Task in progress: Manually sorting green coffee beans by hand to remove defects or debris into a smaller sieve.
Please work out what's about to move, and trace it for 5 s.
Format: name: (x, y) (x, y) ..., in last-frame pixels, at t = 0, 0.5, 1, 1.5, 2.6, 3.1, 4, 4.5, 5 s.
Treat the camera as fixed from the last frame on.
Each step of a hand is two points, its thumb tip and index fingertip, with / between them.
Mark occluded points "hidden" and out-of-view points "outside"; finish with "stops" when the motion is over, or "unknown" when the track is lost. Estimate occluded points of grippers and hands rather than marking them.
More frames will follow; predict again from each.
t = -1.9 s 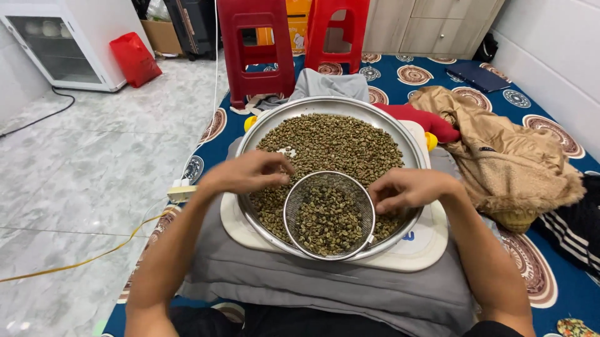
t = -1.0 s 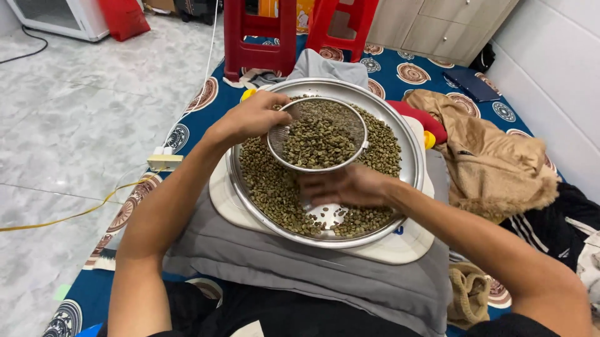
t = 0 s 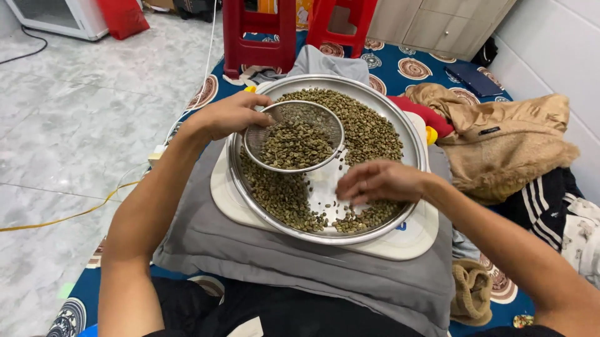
small round metal mesh sieve: (293, 137) (327, 190) (333, 205) stops
left hand: (268, 119)/(276, 117) (303, 157)/(309, 149) (323, 159)/(336, 129) (320, 121)/(320, 120) (319, 123)/(356, 104) (313, 111)/(324, 105) (318, 134)/(321, 133) (322, 118)/(323, 121) (325, 137)/(323, 128)
right hand: (362, 187)/(338, 182) (325, 88)/(313, 84) (333, 162)/(332, 120) (355, 119)/(348, 111) (344, 129)/(348, 125) (348, 125)/(346, 124) (336, 162)/(333, 164) (341, 137)/(341, 134) (350, 128)/(345, 129)

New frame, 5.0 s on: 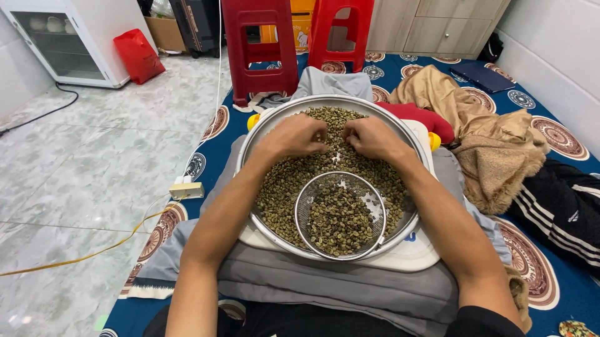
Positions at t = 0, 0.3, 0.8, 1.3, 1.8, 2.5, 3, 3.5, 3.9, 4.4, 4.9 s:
left hand: (325, 149)/(323, 141) (314, 143)/(317, 141) (314, 133)/(314, 131) (318, 135)/(319, 134) (334, 142)/(334, 136) (319, 132)/(320, 133) (327, 137)/(325, 135) (324, 134)/(322, 135) (335, 151)/(327, 133) (324, 134)/(323, 135) (325, 136)/(326, 136)
right hand: (350, 138)/(345, 139) (331, 157)/(333, 136) (350, 135)/(345, 135) (321, 151)/(323, 137) (342, 145)/(341, 137) (347, 129)/(346, 128) (349, 137)/(348, 137) (341, 173)/(335, 173) (334, 161)/(337, 137) (344, 139)/(343, 139) (347, 136)/(344, 135)

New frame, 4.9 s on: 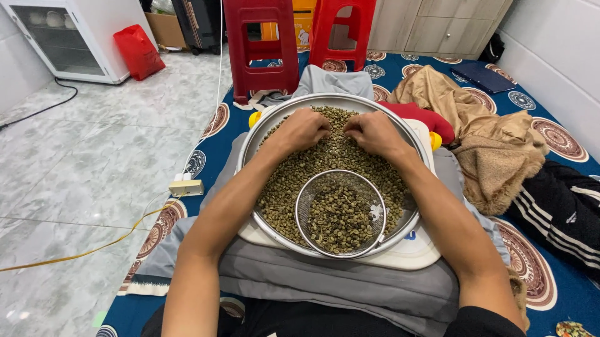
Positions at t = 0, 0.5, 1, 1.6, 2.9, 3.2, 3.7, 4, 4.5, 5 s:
left hand: (326, 133)/(327, 134) (336, 148)/(332, 138) (324, 134)/(323, 135) (325, 134)/(328, 133) (334, 142)/(332, 139) (327, 132)/(328, 132) (328, 133)/(329, 134) (326, 132)/(328, 134) (340, 132)/(338, 130) (326, 150)/(326, 140)
right hand: (348, 133)/(346, 133) (350, 135)/(346, 134) (334, 173)/(330, 174) (345, 134)/(346, 130) (351, 132)/(351, 131) (351, 135)/(353, 136) (349, 140)/(347, 138) (350, 138)/(350, 137) stops

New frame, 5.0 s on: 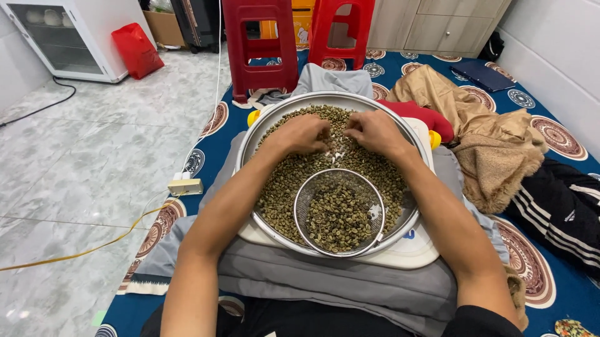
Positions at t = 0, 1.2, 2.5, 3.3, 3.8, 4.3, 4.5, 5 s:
left hand: (324, 149)/(324, 139) (324, 130)/(327, 133) (321, 132)/(321, 133) (331, 117)/(336, 117) (330, 127)/(331, 126) (324, 120)/(323, 118) (324, 123)/(323, 121) (328, 131)/(326, 130)
right hand: (348, 135)/(350, 131) (349, 135)/(345, 134) (348, 136)/(347, 129) (358, 125)/(356, 122) (351, 134)/(350, 130) (349, 128)/(350, 124) (350, 126)/(355, 125) (343, 133)/(343, 130)

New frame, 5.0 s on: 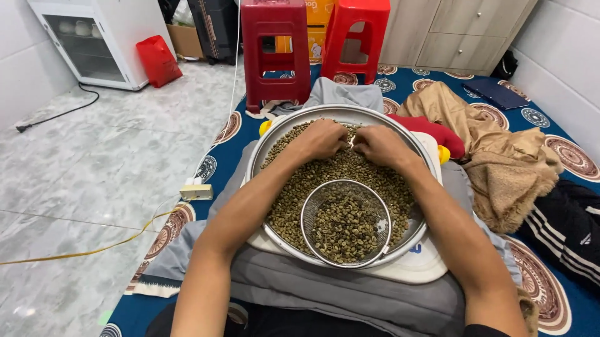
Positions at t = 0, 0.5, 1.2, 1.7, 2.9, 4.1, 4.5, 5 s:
left hand: (343, 144)/(340, 143) (337, 140)/(340, 139) (339, 159)/(340, 155) (337, 145)/(337, 142) (352, 201)/(359, 202) (331, 149)/(330, 149) (338, 148)/(337, 144) (339, 139)/(338, 141)
right hand: (358, 147)/(358, 144) (363, 142)/(360, 141) (354, 158)/(354, 151) (362, 146)/(361, 143) (360, 190)/(357, 193) (372, 147)/(370, 148) (350, 162)/(351, 149) (361, 143)/(362, 142)

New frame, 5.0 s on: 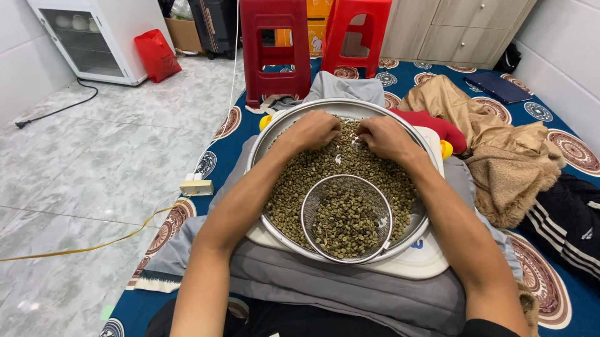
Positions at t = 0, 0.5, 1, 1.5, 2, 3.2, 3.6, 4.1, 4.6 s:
left hand: (338, 133)/(338, 135) (338, 129)/(335, 130) (364, 163)/(369, 164) (348, 151)/(347, 141) (339, 137)/(337, 138) (341, 158)/(343, 149) (335, 129)/(333, 128) (334, 128)/(336, 129) (334, 134)/(337, 131)
right hand: (361, 137)/(362, 135) (336, 154)/(339, 134) (356, 143)/(358, 141) (359, 138)/(355, 135) (352, 144)/(347, 139) (349, 159)/(353, 142) (367, 134)/(367, 131) (367, 136)/(363, 134) (356, 144)/(354, 144)

